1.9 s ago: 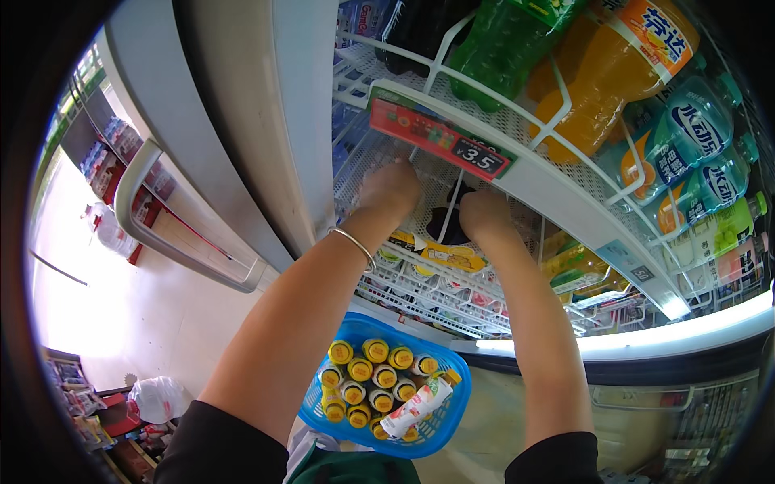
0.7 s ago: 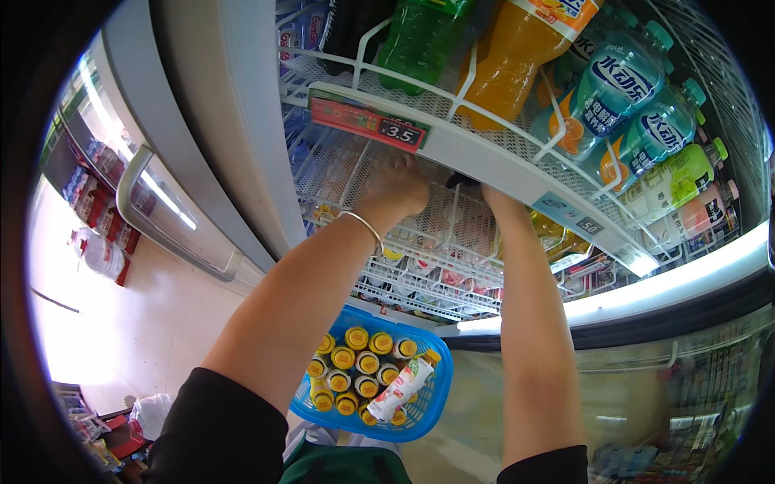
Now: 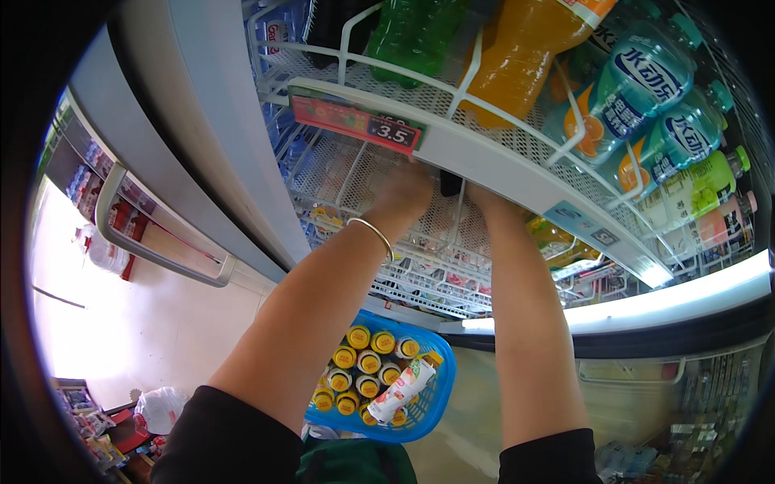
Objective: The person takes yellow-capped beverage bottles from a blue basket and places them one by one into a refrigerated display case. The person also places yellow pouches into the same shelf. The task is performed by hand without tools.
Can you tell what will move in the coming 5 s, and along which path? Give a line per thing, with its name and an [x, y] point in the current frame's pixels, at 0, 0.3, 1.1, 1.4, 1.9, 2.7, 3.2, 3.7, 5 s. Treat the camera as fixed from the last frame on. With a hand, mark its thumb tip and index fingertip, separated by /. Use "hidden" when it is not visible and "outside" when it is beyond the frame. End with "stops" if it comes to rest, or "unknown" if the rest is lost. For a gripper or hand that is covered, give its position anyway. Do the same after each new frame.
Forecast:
dark cleaning cloth: [458, 215] [453, 231] [462, 232] [456, 206] [450, 221] [440, 246] [479, 201] [470, 238] [419, 151]
left hand: [418, 180]/[413, 164] [418, 182]/[408, 148] [421, 179]/[410, 149] [420, 178]/[408, 151] [417, 176]/[409, 150] [412, 176]/[407, 168] [402, 176]/[395, 145] [403, 177]/[395, 147] [414, 172]/[402, 152]

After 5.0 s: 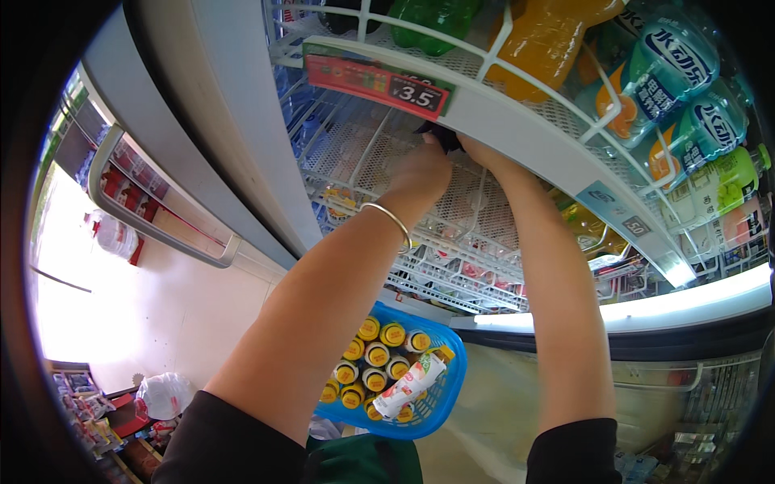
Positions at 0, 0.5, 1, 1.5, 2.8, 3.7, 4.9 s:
dark cleaning cloth: [442, 137] [441, 149] [441, 162] [410, 138] [343, 149] hidden [396, 123]
left hand: [436, 158]/[424, 137] [439, 161]/[430, 134] [376, 143]/[374, 115] [383, 152]/[379, 144] [378, 160]/[377, 166] [390, 149]/[383, 166] [386, 146]/[376, 163]
right hand: [470, 117]/[472, 112] [453, 147]/[458, 142] [447, 163]/[459, 147] [420, 104]/[425, 96] [347, 157]/[346, 135] [385, 84]/[396, 64] [395, 106]/[397, 99]

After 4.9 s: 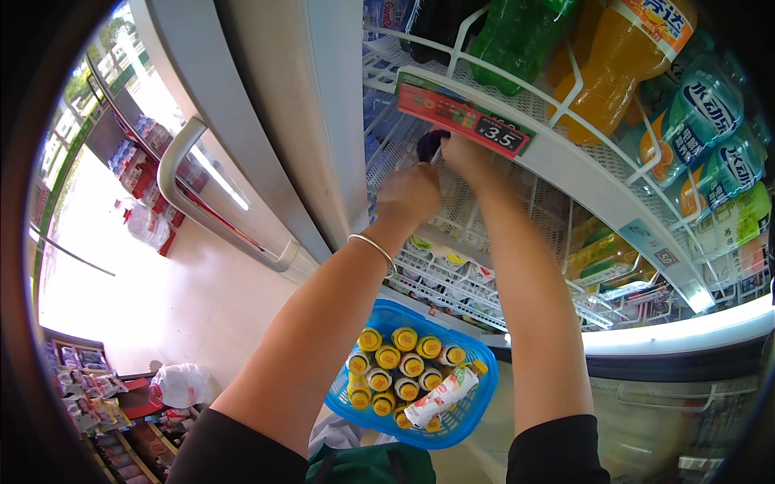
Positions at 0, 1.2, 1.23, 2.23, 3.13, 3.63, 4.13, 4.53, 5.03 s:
dark cleaning cloth: [430, 145] [484, 204] [490, 202] [531, 213] [515, 240] [518, 259] [510, 331] [476, 392] [458, 405]
left hand: [422, 168]/[412, 183] [458, 192]/[448, 185] [464, 196]/[454, 190] [473, 202]/[474, 170] [458, 190]/[467, 160] [482, 269]/[485, 235] [501, 335]/[503, 305] [461, 397]/[456, 387] [441, 413]/[448, 395]
right hand: [429, 128]/[431, 122] [499, 194]/[505, 174] [506, 185]/[515, 165] [543, 216]/[552, 202] [518, 263]/[527, 236] [531, 277]/[527, 250] [518, 327]/[523, 313] [501, 389]/[498, 378] [463, 410]/[474, 401]

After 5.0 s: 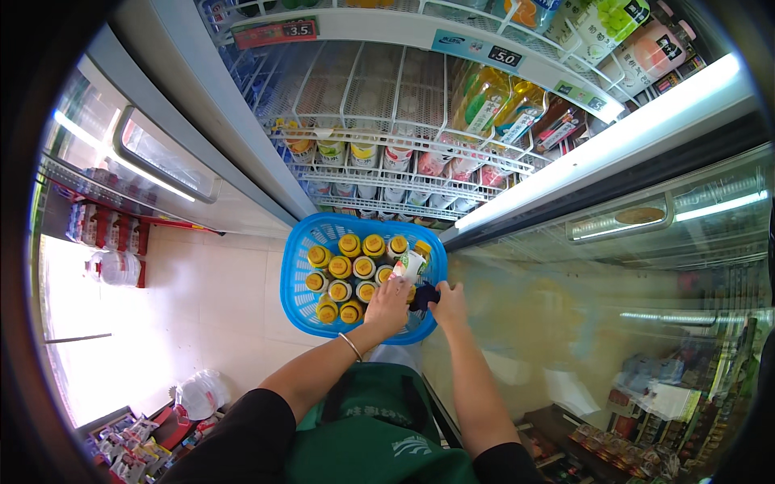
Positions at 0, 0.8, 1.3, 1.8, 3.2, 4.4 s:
yellow-capped peach drink bottle: [406, 271] [401, 231] [416, 106] [434, 76] [425, 50] [425, 50]
left hand: [407, 305]/[408, 285] [397, 273]/[383, 227] [363, 156]/[352, 105] [377, 114]/[364, 125] [364, 122]/[355, 108] [317, 240]/[328, 224]
right hand: [432, 300]/[439, 288] [384, 263]/[389, 236] [406, 117]/[433, 85] [414, 90]/[450, 78] [409, 153]/[425, 129] [412, 293]/[416, 287]

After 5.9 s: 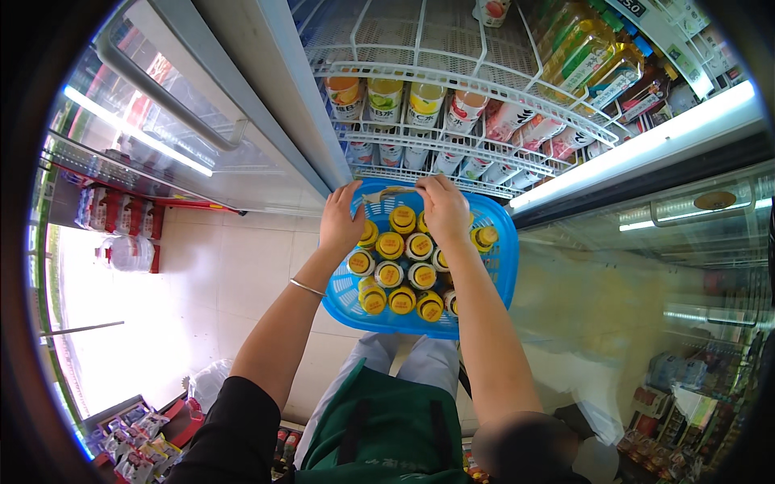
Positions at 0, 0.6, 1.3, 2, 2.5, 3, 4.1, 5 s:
yellow-capped peach drink bottle: [453, 302] [461, 304] [498, 268] [544, 39] [492, 31] [507, 12] stops
yellow-capped peach drink bottle: [442, 259] [442, 259] [442, 259] [442, 259] [442, 259] [442, 259] [448, 259] [471, 262]
left hand: [362, 208]/[360, 182] [448, 283]/[457, 272] [477, 264]/[480, 247] [497, 86]/[478, 30] [491, 105]/[469, 56] [471, 102]/[458, 51] [414, 292]/[419, 269] [450, 280]/[451, 235]
right hand: [421, 186]/[420, 184] [461, 305]/[463, 292] [535, 238]/[549, 224] [518, 56]/[558, 24] [488, 16]/[497, 14] [519, 123]/[542, 101] [446, 264]/[445, 242] [498, 264]/[487, 245]

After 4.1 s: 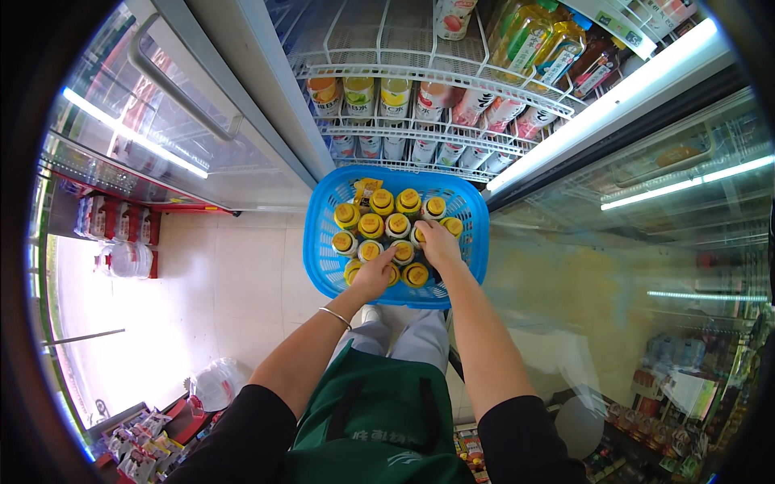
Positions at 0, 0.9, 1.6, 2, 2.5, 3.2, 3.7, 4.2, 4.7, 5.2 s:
yellow-capped peach drink bottle: [420, 235] [427, 222] [483, 16] [465, 23] [459, 24] [454, 11] stops
yellow-capped bottle with white and yellow label: [434, 208] [434, 208] [434, 208] [434, 208] [434, 208] [434, 208] [432, 210] [426, 188] [403, 105] [407, 24]
left hand: [392, 268]/[396, 247] [421, 251]/[418, 209] [444, 67]/[425, 24] [428, 93]/[417, 61] [428, 93]/[416, 57] [378, 238]/[375, 219] [373, 246]/[373, 226] [385, 223]/[379, 206] [417, 174]/[397, 135] [405, 55]/[398, 27]
right hand: [421, 242]/[419, 222] [458, 227]/[444, 209] [470, 57]/[497, 26] [462, 43]/[482, 25] [455, 42]/[478, 31] [442, 205]/[444, 189] [436, 221]/[439, 203] [449, 157]/[464, 153] [419, 77]/[439, 59] [398, 63]/[423, 22]

